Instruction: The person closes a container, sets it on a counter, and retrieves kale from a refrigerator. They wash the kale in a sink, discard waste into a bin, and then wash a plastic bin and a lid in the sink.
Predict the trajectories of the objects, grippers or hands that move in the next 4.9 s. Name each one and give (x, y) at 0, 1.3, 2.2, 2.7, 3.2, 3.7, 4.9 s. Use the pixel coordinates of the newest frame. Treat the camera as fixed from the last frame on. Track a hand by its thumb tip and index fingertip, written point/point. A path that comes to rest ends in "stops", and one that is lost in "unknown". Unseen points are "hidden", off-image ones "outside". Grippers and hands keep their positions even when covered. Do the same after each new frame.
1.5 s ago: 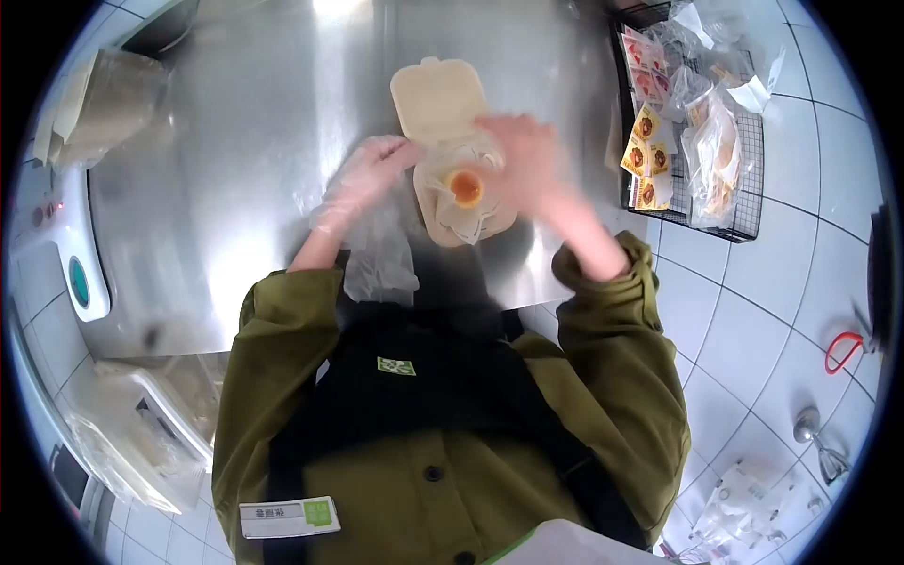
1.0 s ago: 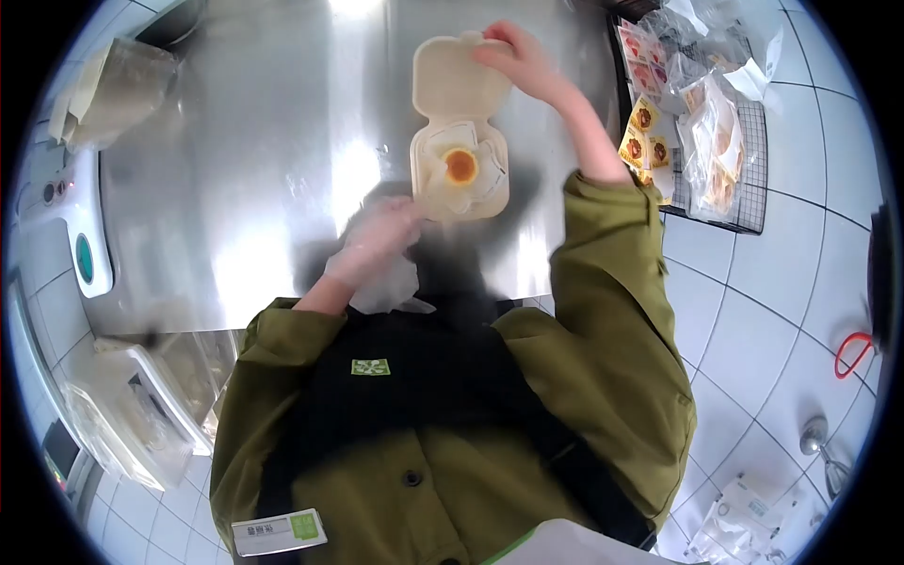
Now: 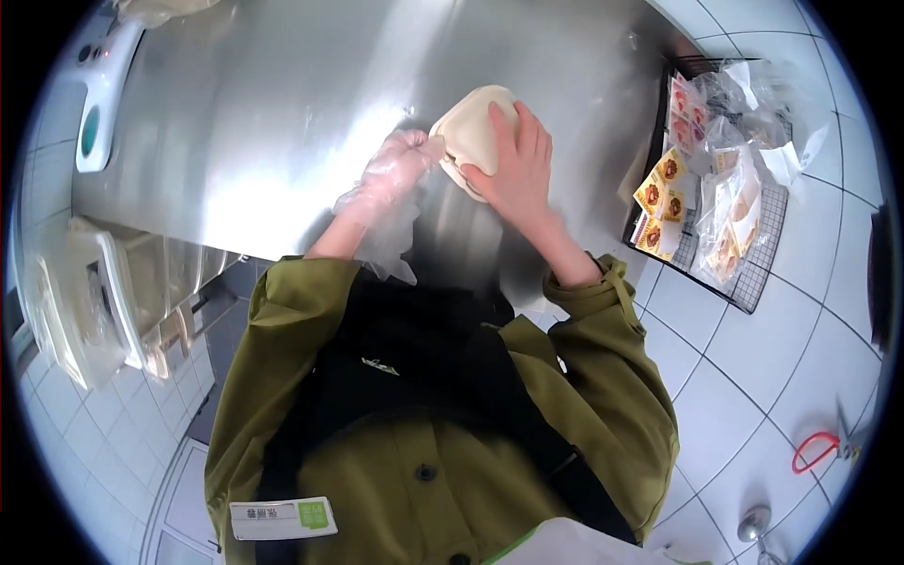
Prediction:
beige clamshell takeout box: (475, 138) (150, 409) (194, 504) (192, 511) (175, 493) (93, 435) hidden
crumpled clear plastic glove: (388, 240) (192, 417) (206, 500) (200, 509) (194, 500) (131, 459) (41, 295)
left hand: (439, 145)/(434, 164) (164, 422)/(176, 413) (202, 508)/(202, 502) (198, 525)/(202, 512) (190, 509)/(188, 501) (126, 465)/(123, 460) (35, 276)/(37, 276)
right hand: (472, 164)/(497, 107) (155, 413)/(129, 425) (184, 505)/(182, 496) (184, 516)/(182, 510) (166, 496)/(167, 488) (91, 436)/(90, 426) unknown

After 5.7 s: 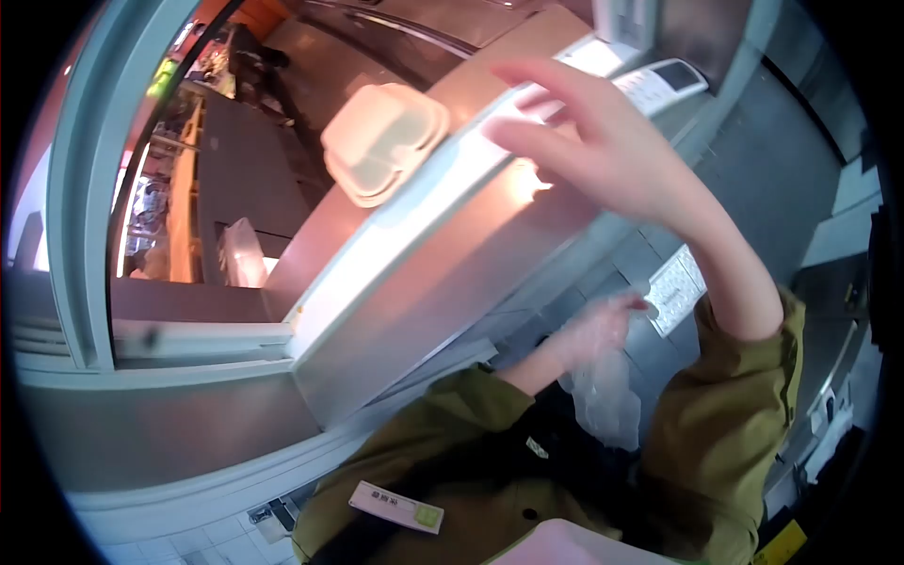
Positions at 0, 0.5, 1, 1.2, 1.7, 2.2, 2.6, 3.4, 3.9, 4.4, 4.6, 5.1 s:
crumpled clear plastic glove: (607, 400) (810, 271) (822, 208) (807, 214) (735, 278) (646, 331) (638, 337) (652, 339) (660, 336) (660, 335) (655, 339) (657, 342)
left hand: (635, 295)/(646, 314) (810, 180)/(816, 194) (791, 126)/(793, 137) (770, 136)/(776, 148) (708, 195)/(714, 211) (632, 245)/(638, 261) (628, 249)/(634, 266) (639, 249)/(643, 266) (643, 247)/(649, 262) (642, 246)/(649, 261) (638, 252)/(644, 267) (644, 257)/(647, 270)
right hand: (509, 133)/(514, 74) (826, 306)/(820, 300) (843, 255)/(835, 251) (831, 239)/(825, 236) (772, 258)/(764, 257) (701, 297)/(695, 294) (691, 303)/(686, 301) (701, 310)/(697, 308) (707, 313)/(702, 310) (706, 318)/(700, 315) (702, 318)/(695, 315) (701, 324)/(695, 323)

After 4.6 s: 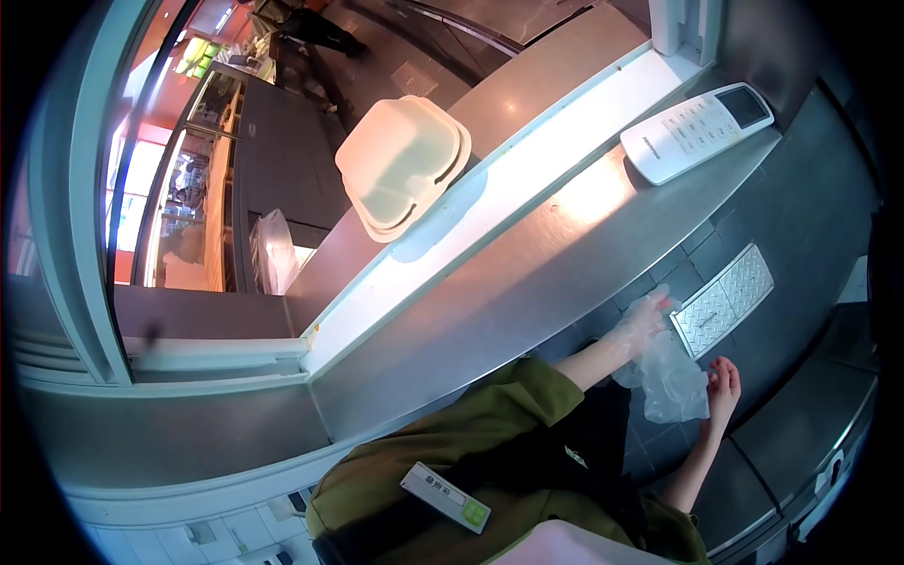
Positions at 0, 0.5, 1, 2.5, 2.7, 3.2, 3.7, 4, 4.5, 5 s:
crumpled clear plastic glove: (672, 383) (674, 386) (667, 381) (665, 387) (665, 388) (663, 385) (665, 389) (675, 408) outside outside
left hand: (666, 288)/(671, 304) (673, 293)/(674, 307) (665, 288)/(670, 304) (661, 301)/(666, 314) (659, 303)/(667, 314) (658, 303)/(665, 314) (663, 306)/(669, 319) (680, 321)/(686, 323) outside outside
right hand: (725, 364)/(719, 358) (723, 370)/(717, 367) (713, 363)/(709, 361) (722, 363)/(716, 360) (721, 363)/(715, 360) (747, 361)/(747, 353) (772, 368)/(771, 358) (742, 445)/(743, 432) outside outside

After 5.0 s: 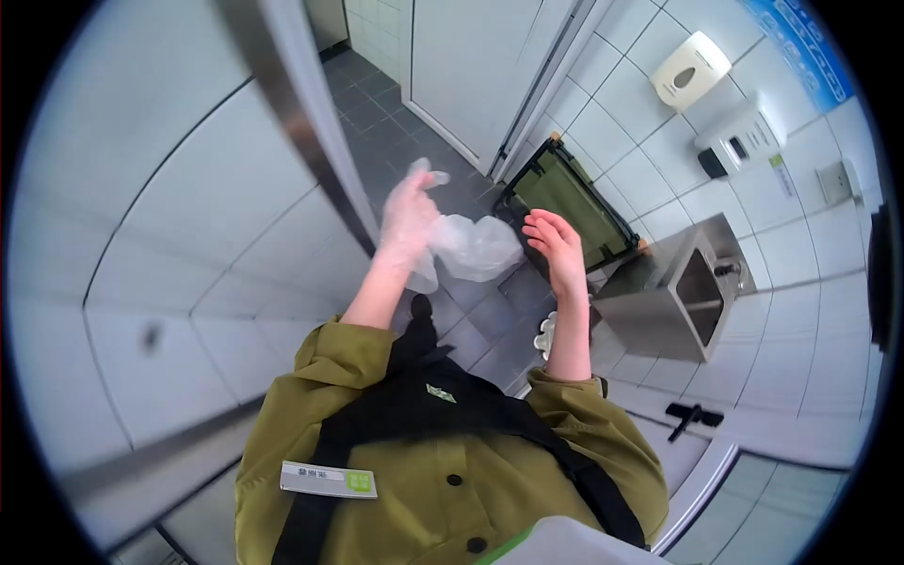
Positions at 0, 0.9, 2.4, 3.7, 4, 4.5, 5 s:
crumpled clear plastic glove: (476, 247) (283, 64) (232, 51) hidden hidden (189, 115) (170, 77)
stainless steel refrigerator door: hidden outside (186, 70) (159, 86) (159, 86) (161, 90) (155, 61)
left hand: (419, 171)/(427, 184) (243, 65)/(247, 63) (221, 60)/(221, 66) (171, 130)/(172, 135) (169, 124)/(173, 129) (172, 123)/(170, 133) (151, 87)/(154, 89)
right hand: (543, 220)/(534, 213) outside (216, 34)/(207, 41) (193, 39)/(194, 40) (194, 36)/(194, 39) (200, 21)/(198, 26) (187, 14)/(184, 25)

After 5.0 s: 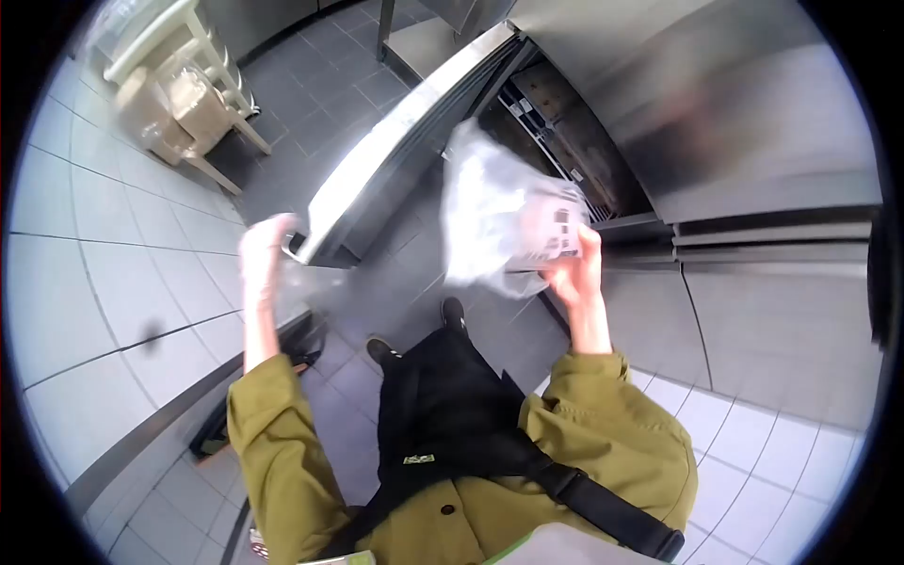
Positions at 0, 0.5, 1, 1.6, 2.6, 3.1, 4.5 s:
crumpled clear plastic glove: (311, 287) hidden hidden hidden hidden outside outside
stainless steel refrigerator door: (403, 148) (521, 118) (521, 118) hidden hidden hidden hidden
clear printed plastic bag: (506, 212) (377, 184) (286, 14) outside outside outside outside
clear plastic hinged container: (520, 223) (377, 182) (298, 9) outside outside outside outside
pink frosted tart: (547, 226) (373, 134) outside outside outside outside outside
left hand: (283, 223)/(293, 222) (311, 122)/(346, 141) outside outside unknown
right hand: (583, 225)/(547, 211) (372, 95)/(357, 90) outside outside unknown

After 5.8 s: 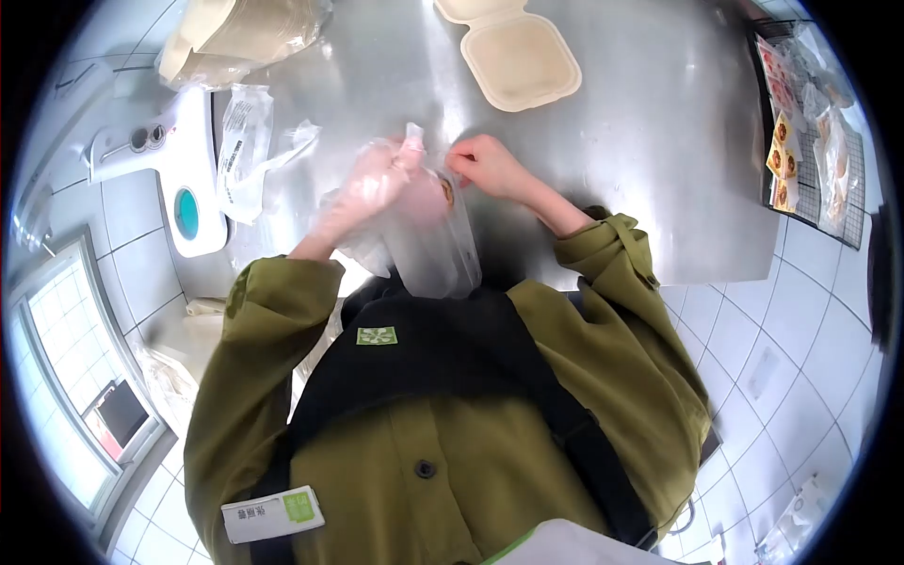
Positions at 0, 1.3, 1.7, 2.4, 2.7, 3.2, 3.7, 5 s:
crumpled clear plastic glove: (362, 246) (325, 256) (328, 248) (341, 221) (309, 173) (518, 257) (560, 183) (513, 260)
clear plastic hinged container: (431, 233) (471, 234) (470, 234) (414, 186) (388, 164) (381, 143) stops
pink frosted tart: (425, 196) (435, 188) (441, 181) (529, 52) (508, 56) (535, 56) hidden hidden
beige clamshell takeout box: (510, 42) (510, 42) (510, 42) (510, 42) (510, 42) (525, 27) (533, 63) (517, 119)
left hand: (419, 141)/(409, 164) (392, 211)/(396, 225) (397, 201)/(402, 216) (342, 112)/(341, 148) (294, 80)/(286, 103) (550, 154)/(546, 181) (518, 87)/(522, 105) (486, 160)/(495, 176)
right hand: (452, 160)/(455, 170) (466, 188)/(459, 196) (473, 190)/(469, 172) (563, 44)/(561, 41) (497, 23)/(497, 12) outside (569, 77)/(540, 21) (540, 144)/(504, 76)

